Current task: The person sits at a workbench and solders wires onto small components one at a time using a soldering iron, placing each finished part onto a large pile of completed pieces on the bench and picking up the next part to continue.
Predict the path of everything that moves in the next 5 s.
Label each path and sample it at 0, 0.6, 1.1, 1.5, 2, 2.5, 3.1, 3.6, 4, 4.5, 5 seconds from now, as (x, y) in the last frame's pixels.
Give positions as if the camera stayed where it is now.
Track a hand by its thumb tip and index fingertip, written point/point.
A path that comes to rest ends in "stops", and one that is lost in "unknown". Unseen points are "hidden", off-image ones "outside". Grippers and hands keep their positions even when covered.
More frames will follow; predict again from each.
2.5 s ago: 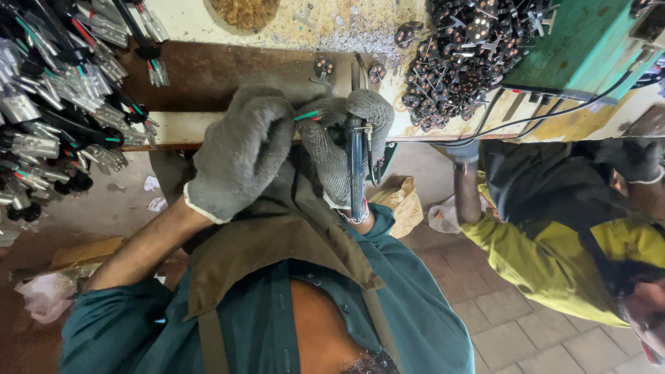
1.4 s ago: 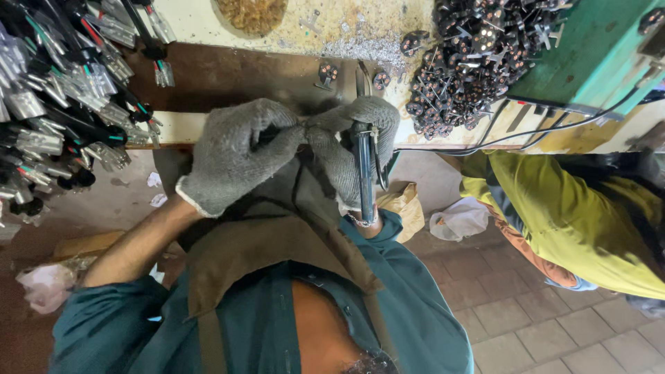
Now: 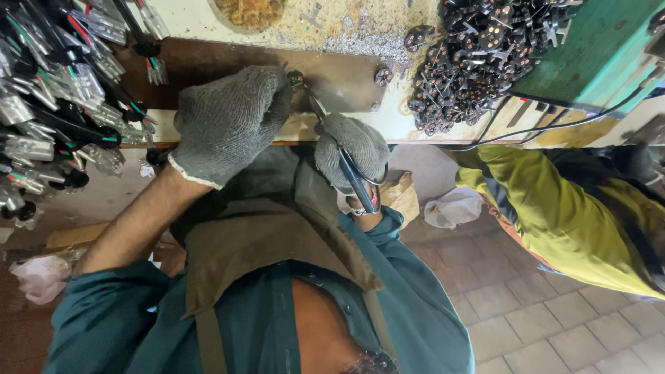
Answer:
soldering iron with blue handle: (342, 156) (339, 158) (343, 153) (344, 152) (339, 152) (392, 171) (333, 114) (334, 139) (360, 138) (369, 141) (352, 141)
black cable with red and green wires: (284, 83) hidden hidden hidden hidden hidden hidden (281, 108) (287, 110) (221, 47) (254, 91)
small round black contact plate: (295, 79) (295, 80) (297, 77) (296, 79) (296, 77) (296, 77) (293, 86) (291, 94) (292, 80) outside (238, 49)
left hand: (286, 100)/(279, 88) (294, 111)/(287, 94) (296, 109)/(289, 90) (295, 106)/(286, 96) (294, 112)/(288, 87) (290, 97)/(292, 85) (297, 104)/(283, 88) (269, 108)/(268, 105) (284, 121)/(286, 104) (229, 72)/(226, 73) (249, 95)/(238, 89)
right hand: (325, 133)/(328, 122) (315, 137)/(323, 126) (322, 136)/(327, 118) (320, 135)/(324, 124) (312, 133)/(319, 116) (353, 123)/(378, 107) (311, 80)/(338, 70) (289, 129)/(312, 106) (302, 124)/(320, 112) (330, 115)/(361, 106) (316, 107)/(326, 94)

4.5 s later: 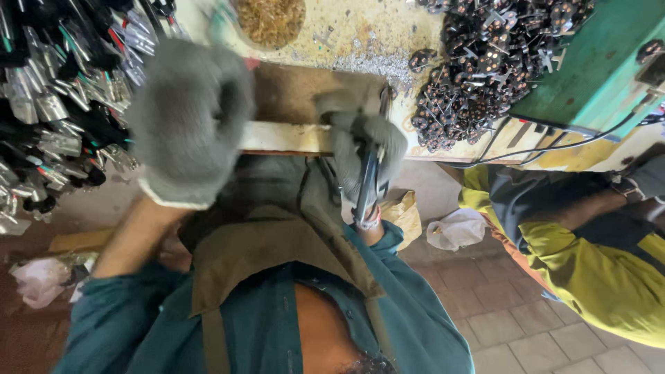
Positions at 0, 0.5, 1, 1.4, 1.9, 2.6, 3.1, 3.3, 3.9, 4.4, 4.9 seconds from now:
soldering iron with blue handle: (374, 156) (357, 155) (343, 148) (346, 147) (344, 145) (351, 177) (335, 177) (337, 176) (333, 176) (333, 175) (416, 175)
black cable with red and green wires: (241, 62) (268, 104) (302, 119) (304, 125) (305, 109) (304, 103) (303, 106) hidden hidden hidden hidden
small round black contact plate: (223, 16) (256, 65) (304, 103) (309, 101) (308, 104) (309, 106) (306, 103) (306, 101) (306, 102) stops
left hand: (246, 85)/(244, 86) (263, 107)/(254, 101) (292, 124)/(290, 111) (289, 132)/(295, 112) (300, 123)/(300, 110) (300, 112)/(290, 106) (301, 120)/(292, 111) (301, 123)/(296, 107) (300, 129)/(295, 108) (299, 127)/(297, 105) (297, 117)/(298, 105)
right hand: (337, 130)/(367, 123) (325, 122)/(335, 110) (316, 125)/(325, 112) (317, 122)/(326, 108) (307, 127)/(327, 108) (329, 154)/(337, 137) (315, 164)/(322, 149) (319, 158)/(324, 147) (315, 161)/(319, 147) (309, 153)/(316, 142) (392, 133)/(413, 143)

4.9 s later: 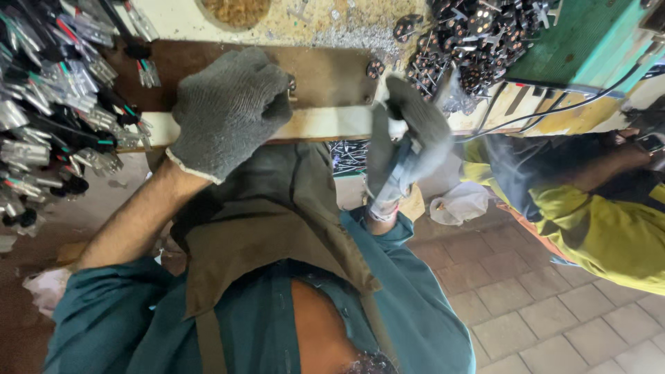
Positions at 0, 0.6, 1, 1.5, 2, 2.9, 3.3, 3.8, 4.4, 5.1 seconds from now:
soldering iron with blue handle: (410, 151) (342, 110) (342, 106) (334, 140) (361, 120) (373, 116) (364, 113) (407, 134) (348, 143) (347, 136)
black cable with red and green wires: hidden hidden hidden hidden hidden hidden hidden (325, 136) (277, 108) (289, 113)
small round black contact plate: (375, 69) (353, 69) (337, 69) (316, 69) stops
left hand: (281, 100)/(281, 87) (275, 103)/(270, 86) (275, 99)/(267, 90) (275, 98)/(269, 84) (286, 106)/(278, 92) (387, 33)/(410, 22) (52, 78)/(32, 48) (265, 168)/(269, 141) (268, 126)/(260, 112) (278, 125)/(268, 108)
right hand: (382, 108)/(405, 116) (312, 82)/(341, 72) (306, 86)/(338, 68) (312, 119)/(328, 96) (348, 108)/(358, 94) (351, 139)/(353, 132) (341, 96)/(370, 85) (383, 108)/(368, 91) (311, 109)/(334, 107) (286, 130)/(295, 106)

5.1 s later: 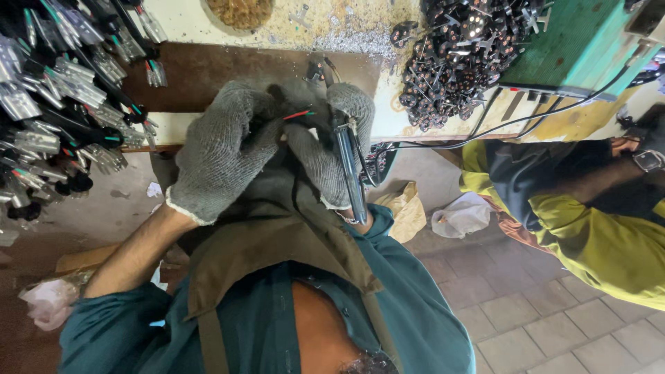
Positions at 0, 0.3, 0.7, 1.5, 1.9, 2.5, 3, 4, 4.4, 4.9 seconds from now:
soldering iron with blue handle: (345, 140) (350, 135) (333, 143) (344, 130) (335, 126) (342, 154) (337, 162) (336, 159) (336, 163) (387, 169)
black cable with red and green wires: (288, 116) (293, 113) (275, 106) (191, 26) (278, 91) (288, 90) hidden hidden hidden hidden
small round black contact plate: (316, 72) (316, 72) (316, 72) (310, 83) (294, 82) (295, 84) (294, 84) (295, 86) (295, 87) (290, 90)
left hand: (277, 128)/(268, 111) (281, 125)/(269, 108) (266, 119)/(269, 109) (208, 27)/(194, 27) (272, 98)/(265, 91) (282, 110)/(277, 89) (292, 114)/(289, 94) (294, 121)/(288, 96) (290, 119)/(285, 96) (283, 108)/(282, 95)
right hand: (286, 135)/(294, 110) (292, 124)/(303, 107) (290, 132)/(317, 107) (310, 104)/(333, 96) (298, 102)/(331, 90) (321, 140)/(327, 128) (315, 149)/(322, 134) (316, 139)/(322, 129) (312, 152)/(319, 132) (369, 135)/(390, 120)

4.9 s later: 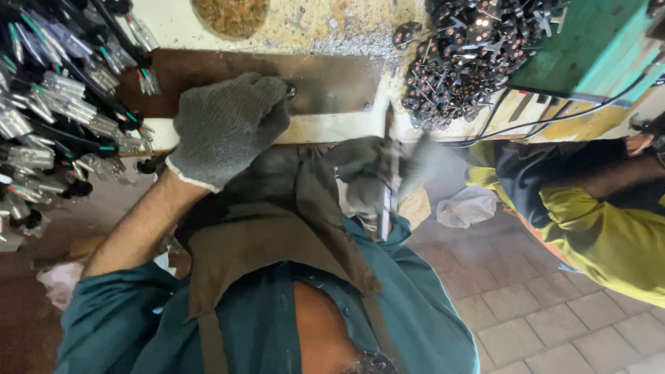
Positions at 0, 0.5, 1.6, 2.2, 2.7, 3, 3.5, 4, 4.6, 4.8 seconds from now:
soldering iron with blue handle: (389, 171) (327, 123) (346, 144) (352, 134) (354, 135) (359, 132) (358, 133) (361, 132) (361, 131) (368, 145)
small round black contact plate: (290, 91) hidden (282, 64) (293, 68) (292, 73) (290, 62) (296, 65) (299, 71) (300, 69) (272, 65)
left hand: (283, 109)/(282, 95) (292, 113)/(282, 97) (281, 114)/(274, 104) (283, 115)/(279, 104) (286, 119)/(277, 113) (287, 113)/(280, 105) (289, 118)/(282, 109) (288, 120)/(287, 109) (289, 118)/(286, 107) (264, 105)/(256, 100)
right hand: (371, 136)/(393, 121) (307, 101)/(324, 86) (301, 122)/(334, 103) (305, 123)/(324, 107) (302, 120)/(312, 107) (303, 119)/(319, 102) (304, 115)/(320, 104) (305, 114)/(332, 98) (308, 115)/(339, 97) (329, 114)/(366, 103)

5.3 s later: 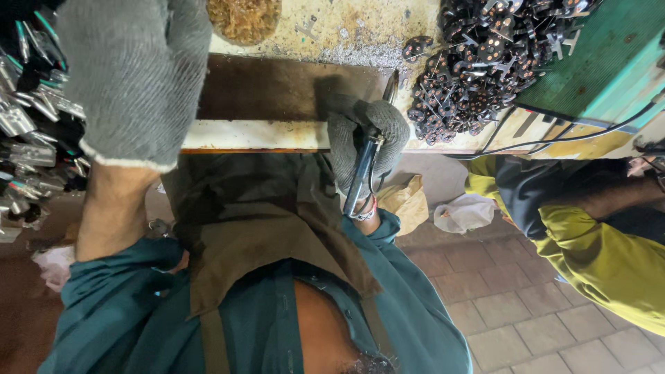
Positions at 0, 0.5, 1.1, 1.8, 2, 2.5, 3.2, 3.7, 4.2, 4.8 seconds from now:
soldering iron with blue handle: (373, 143) (338, 141) (335, 141) (338, 136) (340, 136) (340, 168) (328, 182) (329, 173) (336, 179) (328, 177)
black cable with red and green wires: (286, 126) (292, 139) (297, 110) (295, 103) (296, 101) (296, 102) (298, 107) hidden hidden hidden
small round black contact plate: (289, 89) (295, 101) (295, 98) (294, 96) (295, 96) (298, 98) stops
left hand: (183, 38)/(182, 26) (284, 141)/(277, 130) (290, 123)/(281, 114) (290, 119)/(284, 99) (288, 117)/(280, 99) (290, 110)/(281, 100) (291, 128)/(291, 105) stops
right hand: (339, 120)/(371, 116) (310, 128)/(324, 105) (297, 130)/(326, 106) (301, 121)/(314, 97) (303, 115)/(328, 96) (320, 151)/(323, 137) (319, 165)/(311, 152) (309, 166)/(318, 149) (315, 168)/(321, 154) (312, 158)/(314, 148)

